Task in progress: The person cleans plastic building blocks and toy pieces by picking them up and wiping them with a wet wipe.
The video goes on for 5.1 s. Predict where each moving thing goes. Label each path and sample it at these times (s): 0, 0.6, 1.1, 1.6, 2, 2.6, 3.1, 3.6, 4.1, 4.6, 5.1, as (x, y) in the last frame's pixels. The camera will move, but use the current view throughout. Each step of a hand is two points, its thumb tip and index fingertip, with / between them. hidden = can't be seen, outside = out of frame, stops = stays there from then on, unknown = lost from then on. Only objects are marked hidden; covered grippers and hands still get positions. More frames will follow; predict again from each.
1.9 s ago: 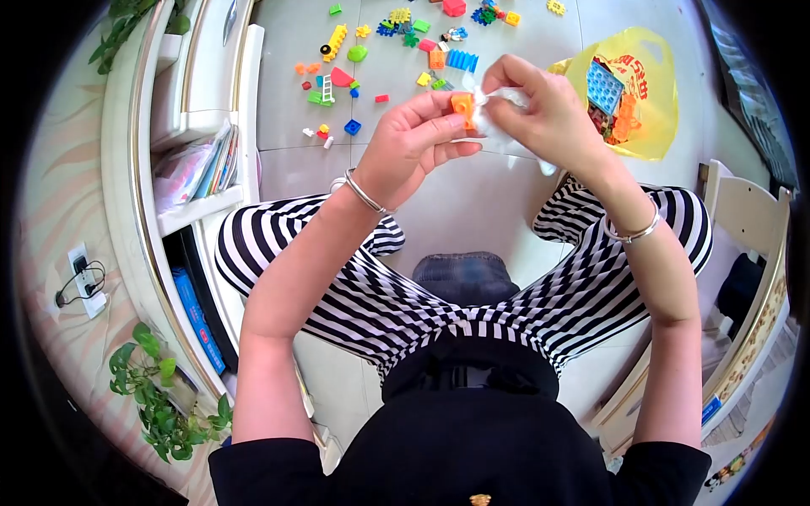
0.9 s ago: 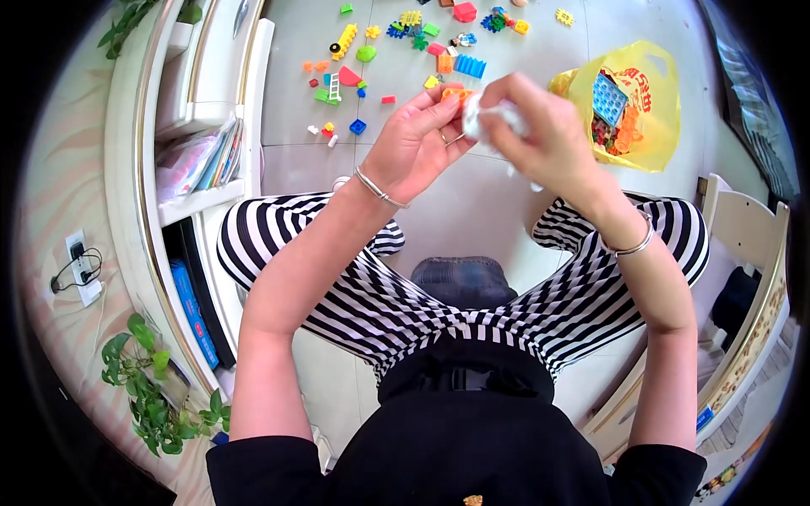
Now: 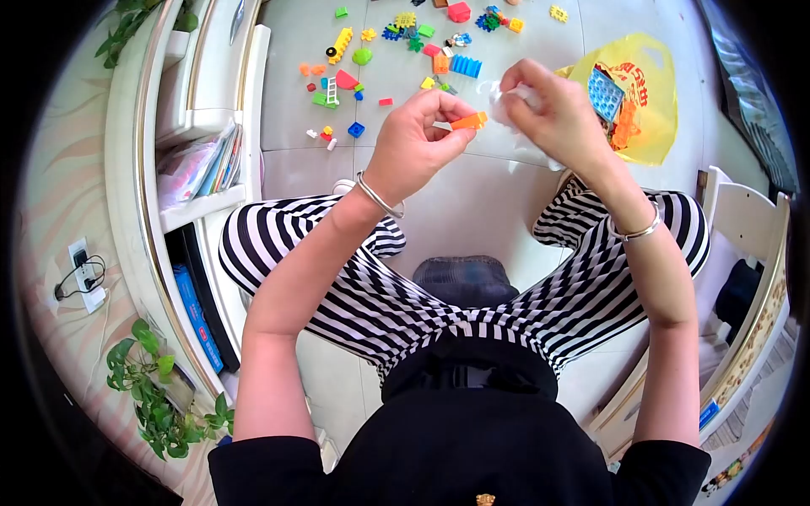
white wet wipe: (509, 106) (509, 109) (595, 126) (636, 130) (531, 117) (446, 106) (467, 112) (497, 96) (486, 144) (504, 129) (502, 129)
orange building block: (470, 121) (476, 129) (548, 132) hidden hidden hidden hidden hidden hidden hidden hidden
lime green building block: (444, 86) (444, 86) (444, 86) (444, 86) (444, 86) (444, 86) (444, 86) (454, 88) (463, 132) (460, 135) (461, 141)
left hand: (470, 136)/(471, 116) (475, 136)/(470, 104) (542, 118)/(543, 126) (625, 118)/(633, 124) (511, 106)/(523, 106) (433, 101)/(438, 104) (446, 96)/(441, 89) (454, 87)/(460, 80) (464, 141)/(480, 124) (462, 145)/(469, 131) (464, 153)/(468, 135)
right hand: (508, 100)/(506, 87) (513, 105)/(514, 93) (603, 110)/(591, 99) (643, 122)/(640, 112) (525, 104)/(527, 99) (444, 94)/(445, 99) (466, 106)/(467, 108) (487, 82)/(490, 81) (489, 131)/(493, 116) (494, 124)/(495, 106) (496, 130)/(497, 116)

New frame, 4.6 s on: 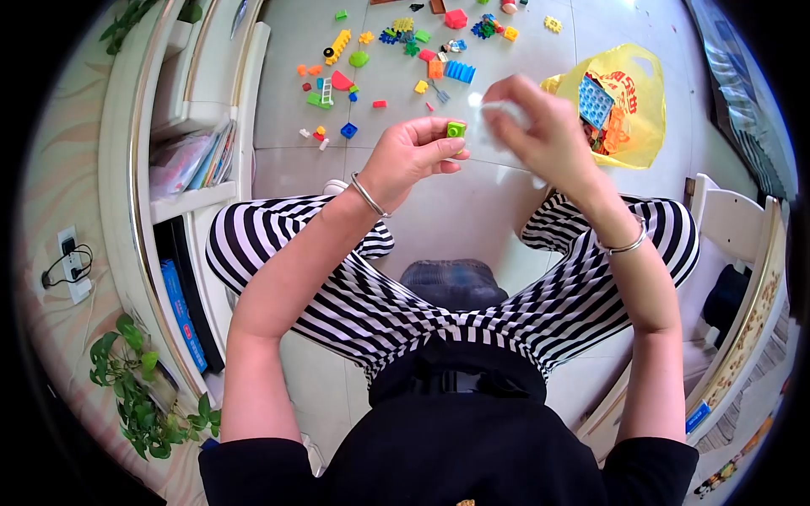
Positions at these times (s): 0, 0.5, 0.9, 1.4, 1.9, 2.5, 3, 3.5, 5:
white wet wipe: (499, 124) (497, 125) (484, 134) (487, 132) (487, 136) (491, 125) (480, 103) (486, 133) (485, 111)
lime green building block: (456, 130) (456, 137) (460, 141) (458, 133) (447, 135) (455, 114) (452, 124) (448, 112) (452, 108)
left hand: (457, 139)/(464, 127) (458, 149)/(462, 133) (464, 152)/(467, 135) (462, 136)/(463, 125) (470, 152)/(459, 141) (452, 126)/(452, 116) (452, 130)/(447, 117) (450, 123)/(448, 106) (439, 116)/(451, 104)
right hand: (489, 119)/(491, 102) (491, 126)/(492, 112) (484, 134)/(482, 120) (482, 124)/(481, 112) (472, 138)/(467, 123) (483, 114)/(481, 103) (478, 102)/(484, 87) (470, 99)/(454, 105) (473, 101)/(481, 90)

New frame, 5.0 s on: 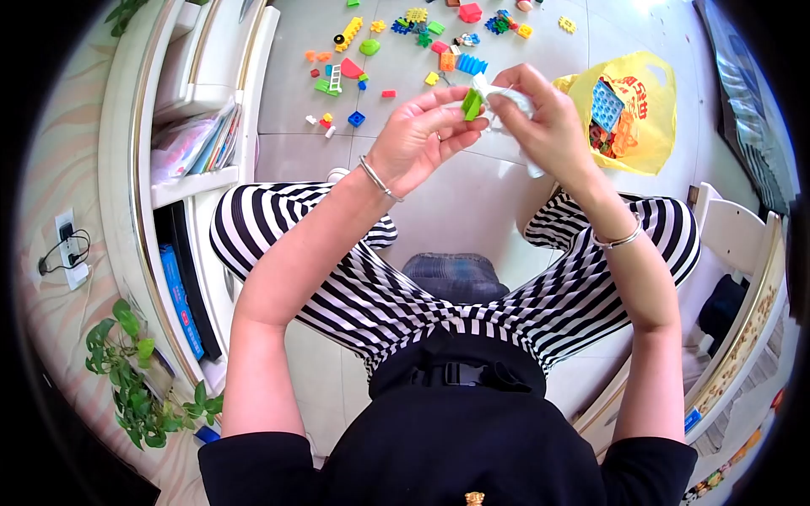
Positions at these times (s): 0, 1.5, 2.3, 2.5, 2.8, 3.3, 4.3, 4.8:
white wet wipe: (506, 109) (524, 118) (636, 129) (661, 139) (663, 138) (516, 97) (458, 94) (532, 105)
lime green building block: (472, 104) (485, 121) (596, 135) (630, 131) hidden hidden hidden hidden
yellow building block: (432, 78) (432, 78) (432, 78) (432, 78) (432, 78) (432, 78) (433, 91) (464, 92)
left hand: (459, 111)/(471, 99) (473, 122)/(492, 107) (591, 130)/(599, 130) (627, 124)/(632, 129) (646, 135)/(649, 135) (508, 102)/(516, 104) (433, 97)/(430, 83) (476, 115)/(469, 86)
right hand: (495, 98)/(503, 88) (514, 114)/(513, 98) (633, 124)/(623, 117) (664, 134)/(655, 123) (668, 132)/(664, 126) (516, 98)/(520, 95) (456, 89)/(457, 95) (516, 97)/(518, 88)

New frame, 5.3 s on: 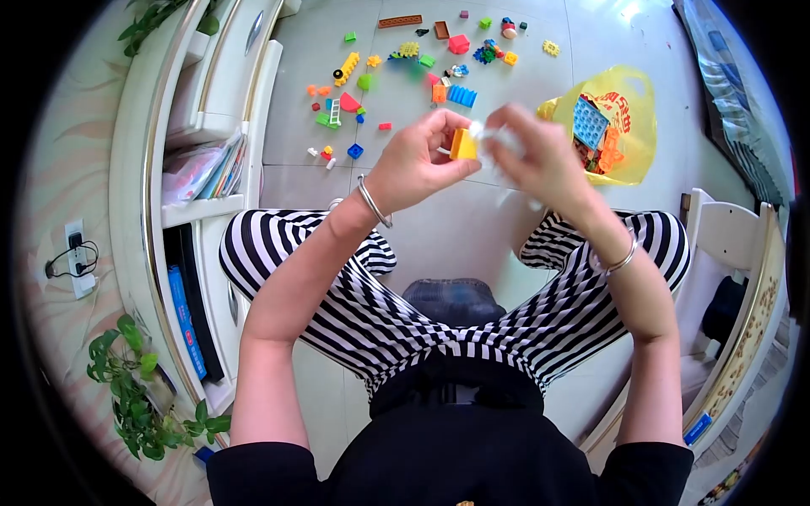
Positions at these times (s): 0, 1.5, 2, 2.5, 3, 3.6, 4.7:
white wet wipe: (497, 144) (509, 135) (508, 130) (515, 114) (520, 108) (493, 142) (503, 128)
yellow building block: (463, 144) (468, 130) (467, 128) (469, 125) (477, 134) (457, 119) (475, 134)
left hand: (475, 166)/(476, 135) (475, 151)/(476, 118) (464, 138)/(477, 106) (461, 133)/(478, 114) (469, 140)/(481, 127) (438, 109)/(457, 99) (455, 129)/(476, 106)
right hand: (493, 149)/(491, 140) (492, 131)/(488, 120) (494, 127)/(494, 126) (503, 114)/(504, 105) (512, 105)/(515, 94) (482, 134)/(480, 117) (491, 125)/(491, 110)

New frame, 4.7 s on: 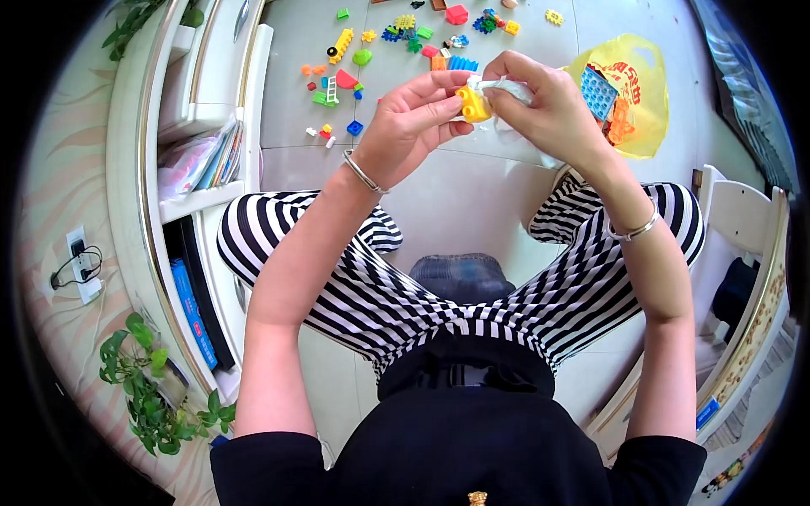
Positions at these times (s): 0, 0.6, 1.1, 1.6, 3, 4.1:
white wet wipe: (505, 96) (507, 105) (601, 102) (653, 121) (460, 130) (503, 111)
yellow building block: (473, 104) (470, 95) (548, 105) (630, 107) hidden hidden
small red toy piece: hidden hidden hidden (498, 114) (433, 101) (458, 95)
left hand: (451, 99)/(474, 74) (451, 88)/(462, 81) (533, 94)/(550, 99) (625, 95)/(625, 105) (434, 104)/(428, 109) (457, 107)/(459, 106)
right hand: (491, 93)/(491, 78) (501, 106)/(501, 89) (597, 92)/(593, 81) (666, 109)/(656, 115) (463, 119)/(458, 125) (490, 90)/(491, 96)

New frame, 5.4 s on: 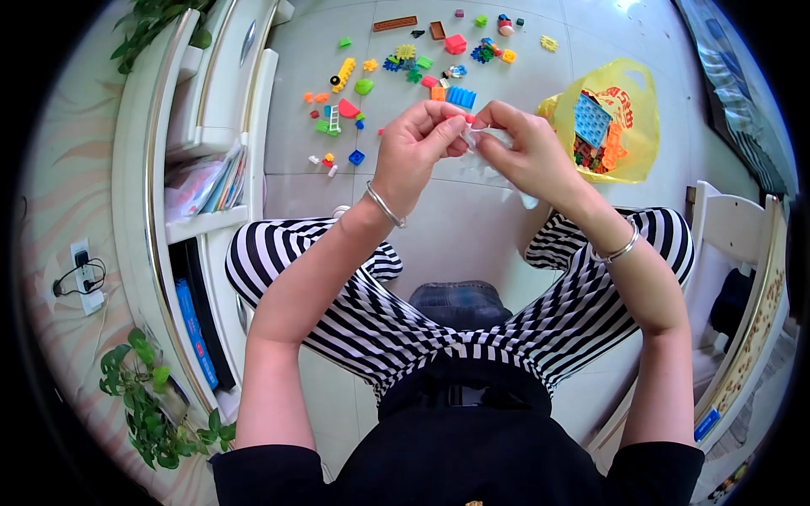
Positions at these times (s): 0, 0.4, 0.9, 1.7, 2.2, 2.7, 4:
white wet wipe: (487, 142) (490, 146) (495, 131) (502, 109) (507, 146) (508, 145) (537, 130)
small red toy piece: (468, 119) (474, 123) (482, 128) (475, 124) (478, 114) (477, 119) hidden
left hand: (456, 120)/(463, 118) (451, 116)/(460, 118) (472, 127)/(475, 125) (473, 128)/(482, 127) (474, 116)/(486, 114) (471, 124)/(481, 122) (518, 134)/(523, 129)
right hand: (477, 134)/(480, 125) (482, 132)/(487, 120) (490, 120)/(496, 110) (502, 100)/(510, 104) (502, 129)/(488, 109) (490, 117)/(476, 124) (540, 129)/(532, 137)

